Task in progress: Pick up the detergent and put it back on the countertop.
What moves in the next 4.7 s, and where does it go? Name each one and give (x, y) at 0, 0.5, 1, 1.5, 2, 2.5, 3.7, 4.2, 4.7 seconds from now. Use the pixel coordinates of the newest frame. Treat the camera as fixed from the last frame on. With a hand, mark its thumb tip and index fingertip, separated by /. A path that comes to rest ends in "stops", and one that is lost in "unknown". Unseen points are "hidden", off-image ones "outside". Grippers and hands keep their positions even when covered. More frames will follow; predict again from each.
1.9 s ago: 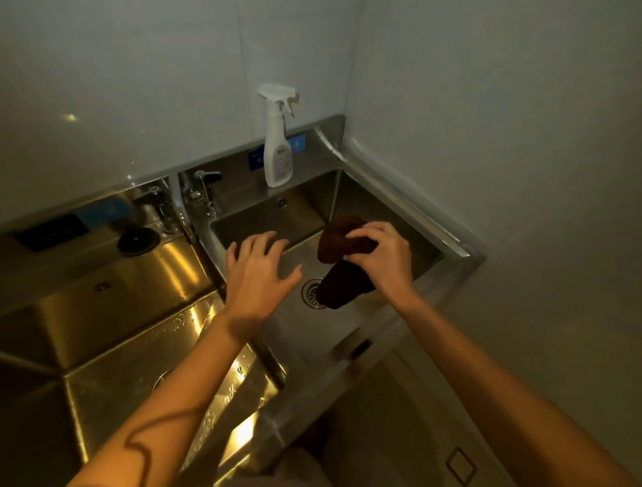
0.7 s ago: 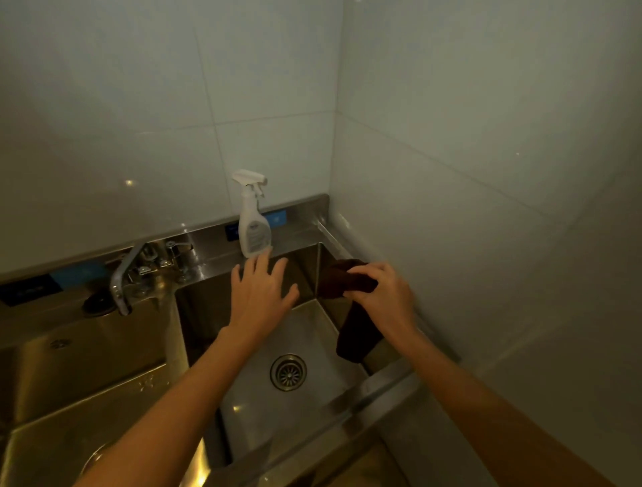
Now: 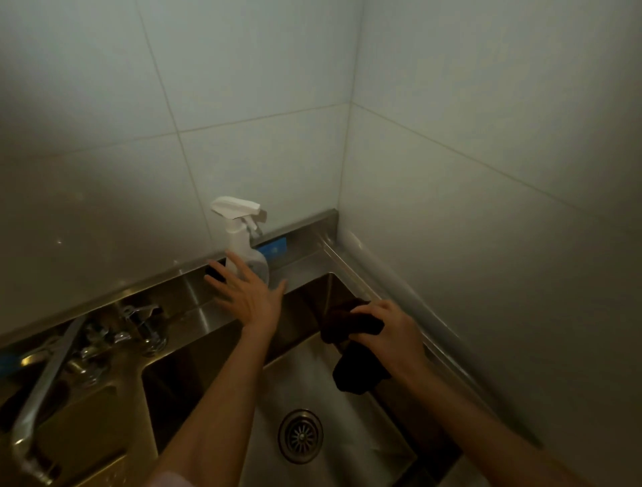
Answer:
white spray bottle: (242, 244) (239, 245) (278, 253) (283, 319) outside hidden hidden hidden hidden
dark brown rag: (355, 344) (371, 343) (369, 348) (404, 405) outside hidden hidden hidden hidden
left hand: (290, 280)/(227, 256) (257, 253)/(221, 231) (293, 266)/(257, 231) (304, 340)/(240, 297) unknown
right hand: (349, 333)/(349, 311) (366, 334)/(365, 314) (367, 337)/(368, 316) (393, 387)/(393, 359) outside unknown

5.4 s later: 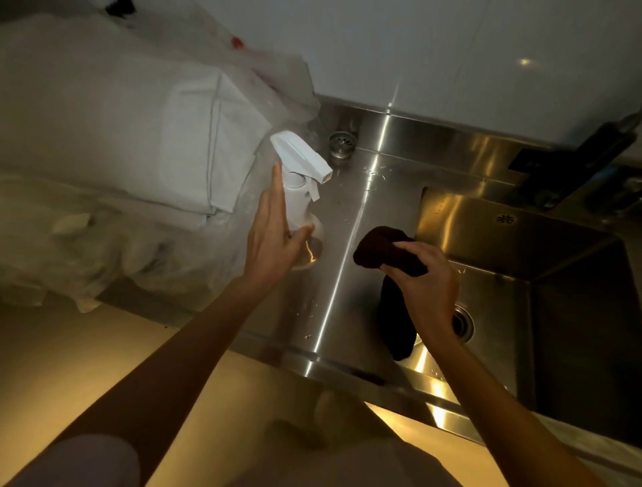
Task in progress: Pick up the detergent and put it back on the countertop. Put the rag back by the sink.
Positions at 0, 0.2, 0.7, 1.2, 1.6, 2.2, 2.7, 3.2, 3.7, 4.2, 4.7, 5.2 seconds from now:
white spray bottle: (297, 201) (288, 203) (266, 221) (283, 241) (275, 233) (273, 240) stops
dark brown rag: (392, 284) (384, 282) (365, 285) (363, 287) (361, 289) (351, 292) (395, 319) (492, 374) (537, 344) (514, 338) (502, 352) (508, 350)
left hand: (312, 222)/(271, 161) (301, 225)/(264, 165) (275, 242)/(245, 179) (290, 261)/(265, 200) (283, 251)/(258, 194) (249, 252)/(237, 207) (323, 316)/(339, 295) (493, 345)/(540, 322) (591, 306)/(607, 298) (591, 319)/(582, 320) (499, 342)/(544, 300) (546, 292)/(560, 292)
right hand: (383, 267)/(395, 242) (375, 267)/(385, 244) (361, 279)/(378, 260) (360, 284)/(378, 265) (355, 288)/(373, 269) (347, 291)/(365, 271) (397, 315)/(418, 293) (505, 354)/(529, 331) (603, 322)/(588, 297) (523, 318)/(588, 284) (528, 311)/(558, 322) (563, 329)/(584, 344)

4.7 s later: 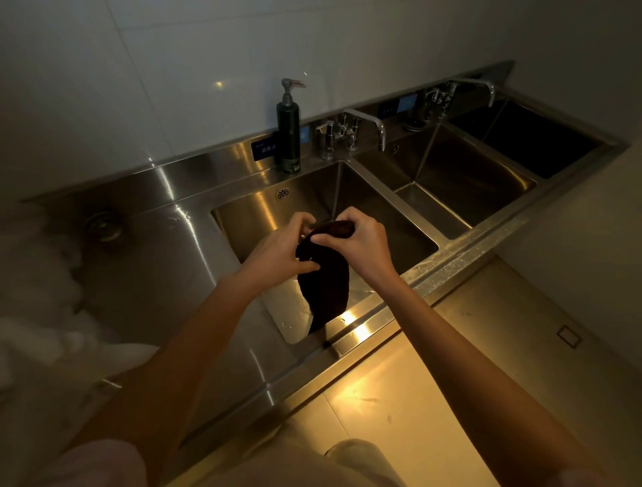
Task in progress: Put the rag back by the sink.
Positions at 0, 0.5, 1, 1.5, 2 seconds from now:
dark brown rag: (324, 271) (327, 267) (308, 267) (246, 338) (241, 346)
left hand: (320, 267)/(317, 224) (313, 219)/(320, 213) (284, 242)/(295, 232) (226, 315)/(236, 302) (199, 346)/(208, 340)
right hand: (311, 236)/(329, 229) (334, 231)/(350, 230) (320, 252)/(323, 245) (253, 339)/(257, 326) (209, 376)/(219, 362)

